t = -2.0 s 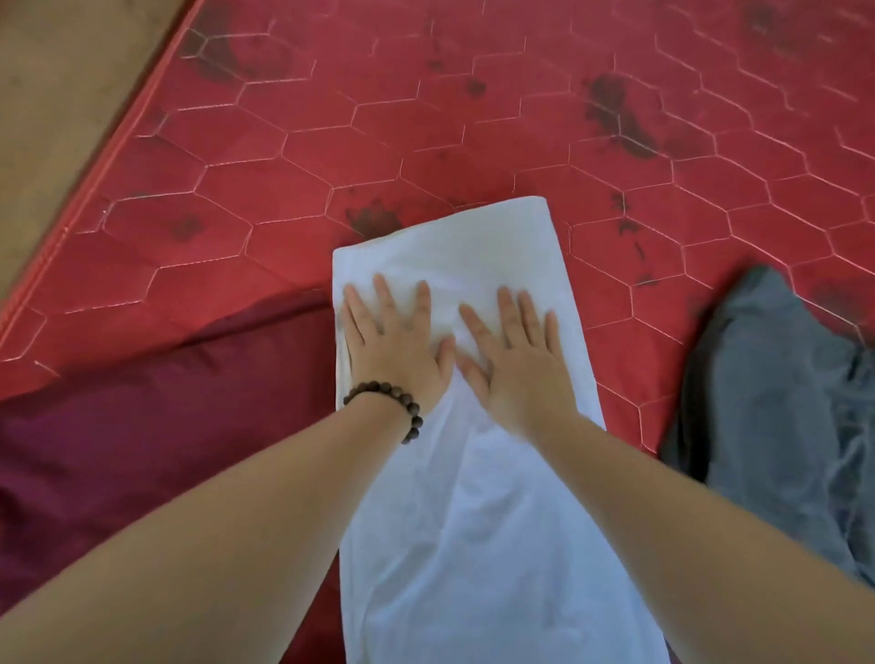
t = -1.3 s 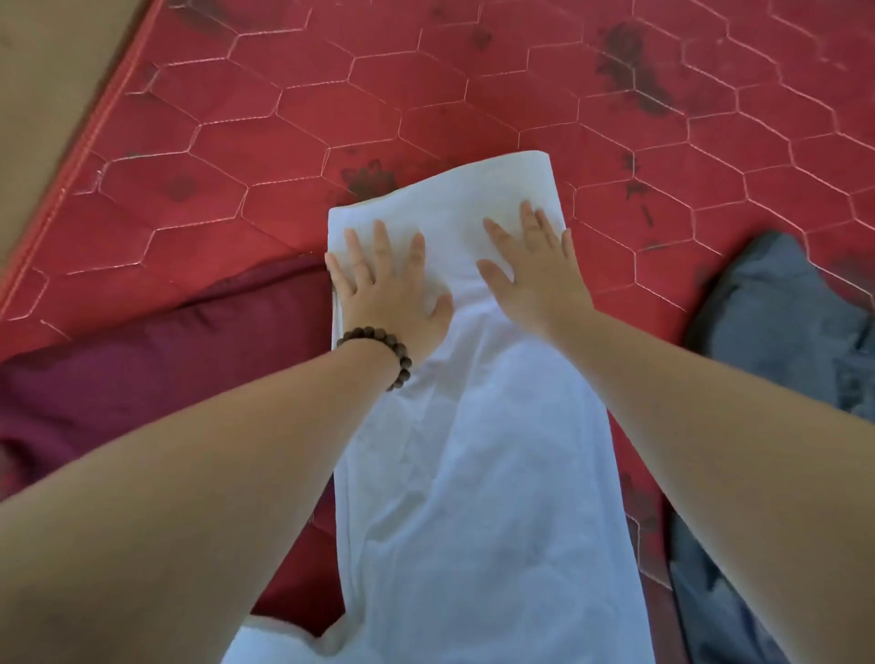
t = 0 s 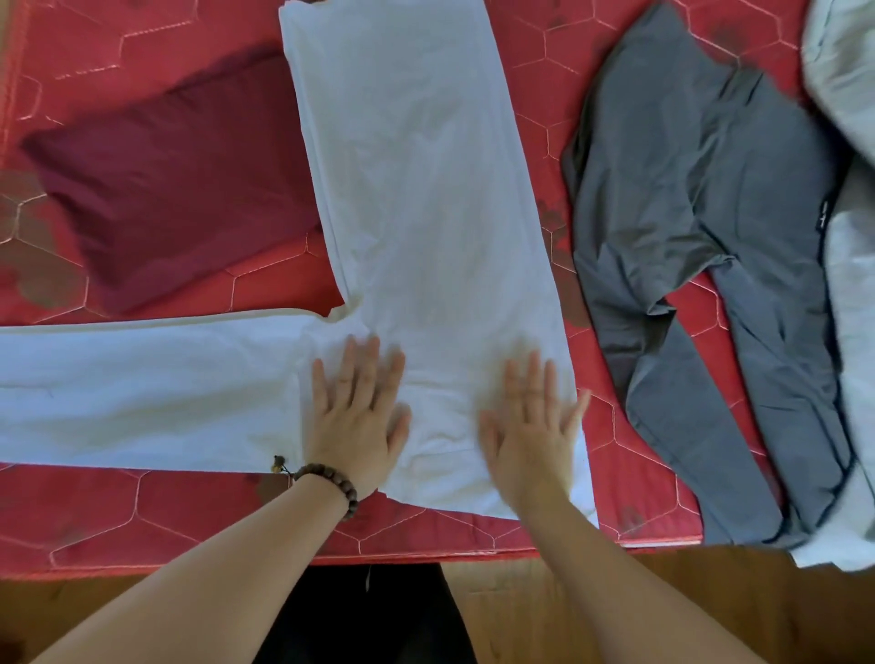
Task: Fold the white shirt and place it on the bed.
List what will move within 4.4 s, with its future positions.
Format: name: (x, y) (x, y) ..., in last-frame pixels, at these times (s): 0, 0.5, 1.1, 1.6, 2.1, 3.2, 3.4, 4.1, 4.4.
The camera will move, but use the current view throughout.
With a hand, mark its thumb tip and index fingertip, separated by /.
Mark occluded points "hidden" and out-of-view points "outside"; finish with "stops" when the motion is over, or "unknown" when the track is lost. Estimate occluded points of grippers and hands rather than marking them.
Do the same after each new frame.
white shirt: (437, 267) (437, 267) (437, 267) (423, 322) (416, 305) (443, 300) (437, 302) (437, 303) (441, 293)
left hand: (403, 409)/(392, 353) (286, 416)/(258, 359) (41, 405)/(30, 351) outside outside (344, 430)/(361, 336) (345, 427)/(385, 337) (374, 307)/(391, 267) (358, 324)/(384, 285)
right hand: (489, 408)/(515, 361) (395, 436)/(406, 383) (129, 423)/(146, 368) outside/(3, 369) outside (675, 157)/(659, 148) (704, 193)/(694, 184) (650, 248)/(702, 230) (409, 410)/(413, 441)

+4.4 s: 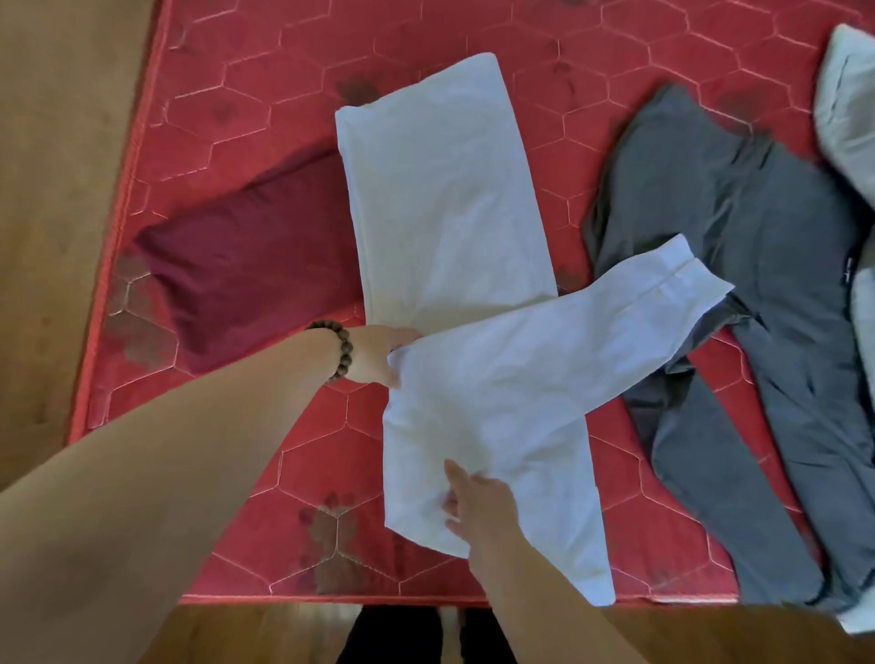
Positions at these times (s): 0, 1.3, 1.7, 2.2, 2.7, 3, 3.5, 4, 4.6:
white shirt: (472, 342) (462, 343) (461, 339) (449, 342) (440, 339) (469, 329) (467, 338) stops
left hand: (398, 382)/(421, 344) (420, 338)/(413, 339) (429, 337)/(414, 346) (447, 404)/(444, 372) (603, 366)/(603, 321) (627, 246)/(639, 271) (428, 417)/(416, 416) (417, 442)/(411, 430) (380, 446)/(392, 386)
right hand: (443, 460)/(447, 489) (675, 312)/(682, 337) (683, 294)/(696, 299) (712, 283)/(755, 283) (723, 263)/(736, 262) (653, 281)/(653, 271) (517, 411)/(513, 362) (494, 416)/(495, 370) (463, 428)/(450, 389)

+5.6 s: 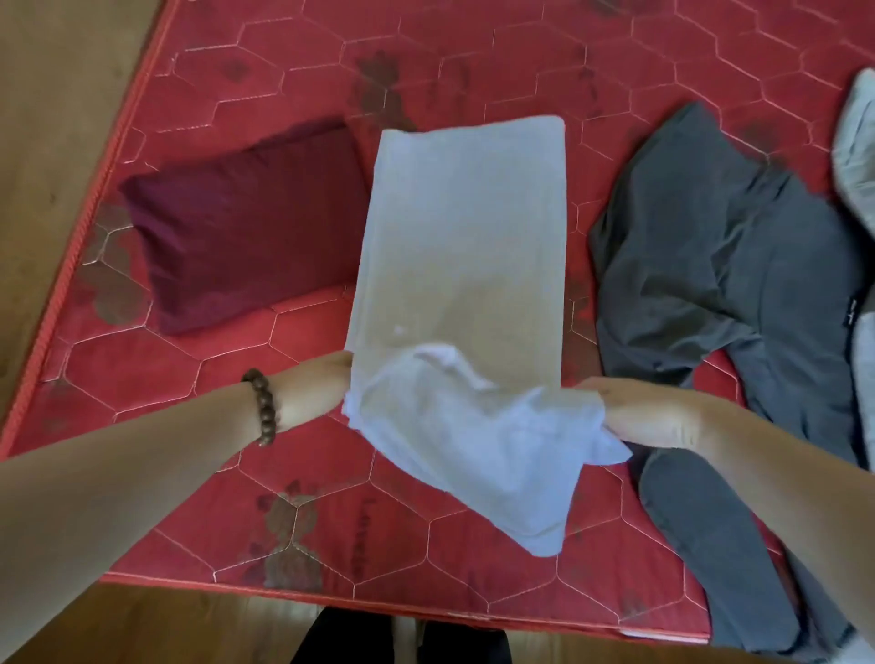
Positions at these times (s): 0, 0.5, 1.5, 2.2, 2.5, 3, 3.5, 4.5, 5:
white shirt: (468, 329) (470, 322) (463, 315) (462, 314) (467, 315) (494, 261) (484, 258) (491, 264) (487, 254)
left hand: (366, 391)/(383, 411) (393, 384)/(394, 393) (403, 378)/(424, 342) (332, 327)/(401, 334) (339, 346)/(406, 327) (409, 255)/(408, 271) (379, 240)/(374, 231) (428, 198)/(412, 208) (473, 240)/(458, 205)
right hand: (552, 423)/(535, 434) (542, 406)/(532, 408) (480, 396)/(485, 355) (557, 397)/(511, 360) (543, 376)/(513, 365) (579, 269)/(568, 269) (588, 240)/(601, 234) (553, 179)/(553, 183) (504, 205)/(497, 179)

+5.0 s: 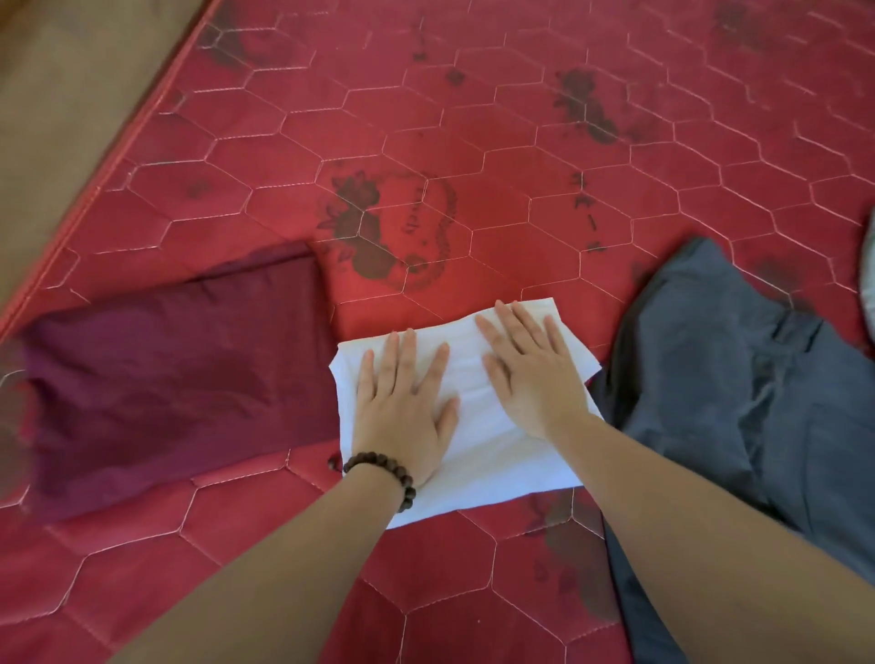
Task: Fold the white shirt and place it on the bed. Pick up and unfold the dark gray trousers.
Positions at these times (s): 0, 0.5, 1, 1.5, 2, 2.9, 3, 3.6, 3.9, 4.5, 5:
white shirt: (468, 411) (466, 415) (368, 380) (195, 373) (188, 364) stops
left hand: (451, 396)/(436, 348) (398, 446)/(376, 405) (266, 403)/(252, 334) (101, 407)/(87, 343) (162, 350)/(171, 309) (179, 392)/(166, 342) (198, 399)/(179, 351) (196, 399)/(181, 351) (198, 397)/(181, 351) (561, 403)/(528, 355) (757, 466)/(697, 380)
right hand: (490, 354)/(483, 317) (518, 385)/(545, 332) (436, 337)/(448, 278) (277, 322)/(279, 293) (194, 350)/(213, 299) (205, 387)/(209, 338) (207, 391)/(211, 343) (242, 372)/(255, 320) (235, 369)/(248, 315) (640, 409)/(630, 376) (825, 416)/(859, 356)

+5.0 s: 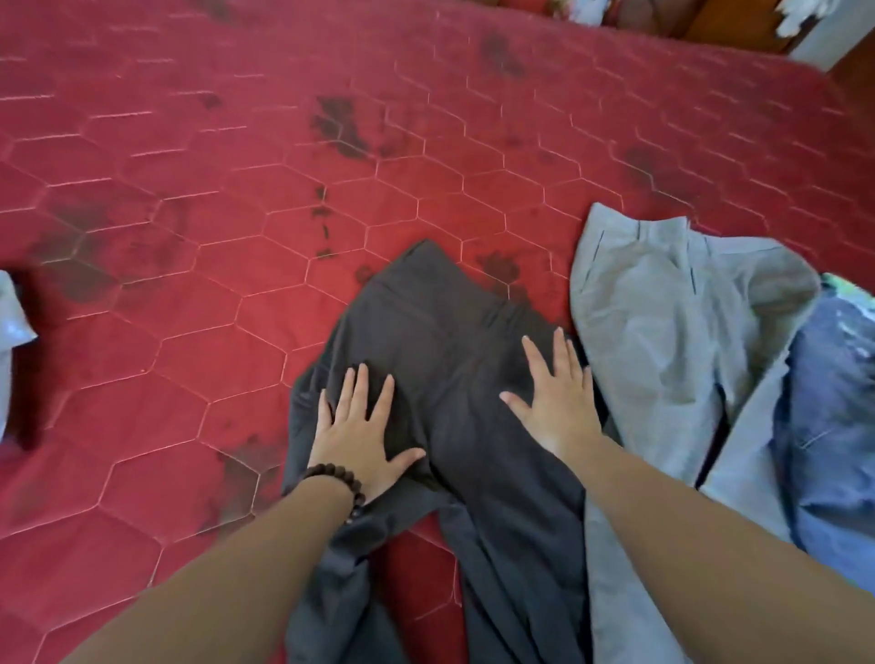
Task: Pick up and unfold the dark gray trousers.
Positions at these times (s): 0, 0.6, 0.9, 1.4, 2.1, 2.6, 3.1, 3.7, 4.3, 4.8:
dark gray trousers: (451, 459) (456, 459) (447, 487) outside hidden hidden hidden hidden hidden hidden
left hand: (426, 440)/(387, 368) (445, 416)/(401, 370) (451, 335)/(449, 361) outside/(57, 577) unknown
right hand: (504, 388)/(530, 333) (494, 337)/(496, 318) (425, 411)/(422, 359) unknown

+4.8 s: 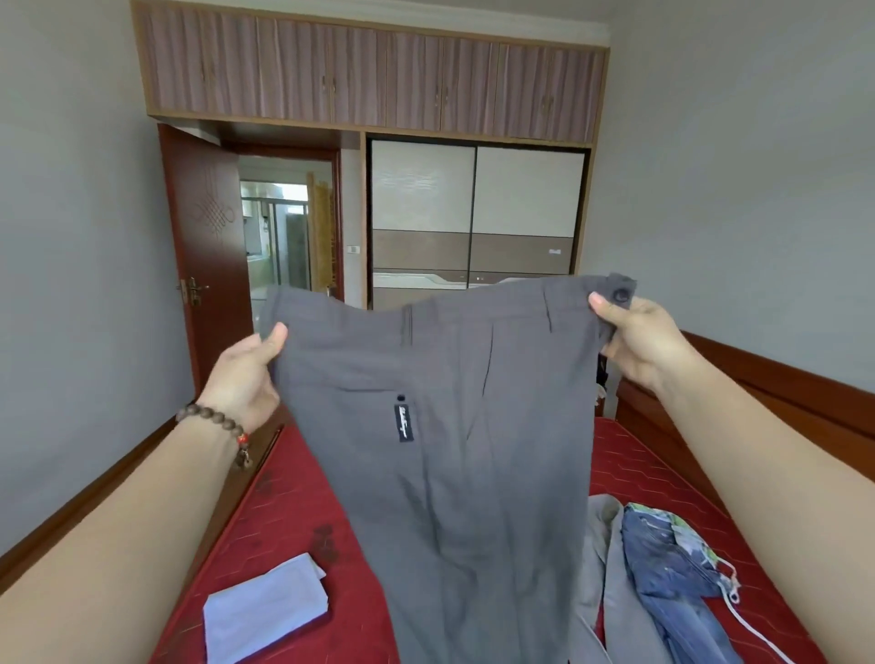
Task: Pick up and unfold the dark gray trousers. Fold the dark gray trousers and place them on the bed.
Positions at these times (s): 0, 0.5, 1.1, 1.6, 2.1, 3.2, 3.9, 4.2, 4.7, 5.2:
dark gray trousers: (465, 507) (410, 537) (437, 528) (450, 530) (443, 580) (437, 623) (437, 623) (437, 623) (437, 623) (441, 597)
left hand: (293, 330)/(309, 327) (246, 321)/(251, 356) (301, 341)/(311, 348) (373, 410)/(373, 419) (377, 473)/(380, 473) (423, 544)/(417, 530) (416, 613)/(407, 599) outside/(416, 656) outside outside
right hand: (585, 300)/(574, 293) (548, 334)/(545, 334) (541, 340)/(536, 330) (514, 411)/(511, 406) (482, 463)/(483, 461) (431, 542)/(434, 527) (438, 614)/(440, 598) outside/(446, 648) outside (533, 545)/(542, 551)

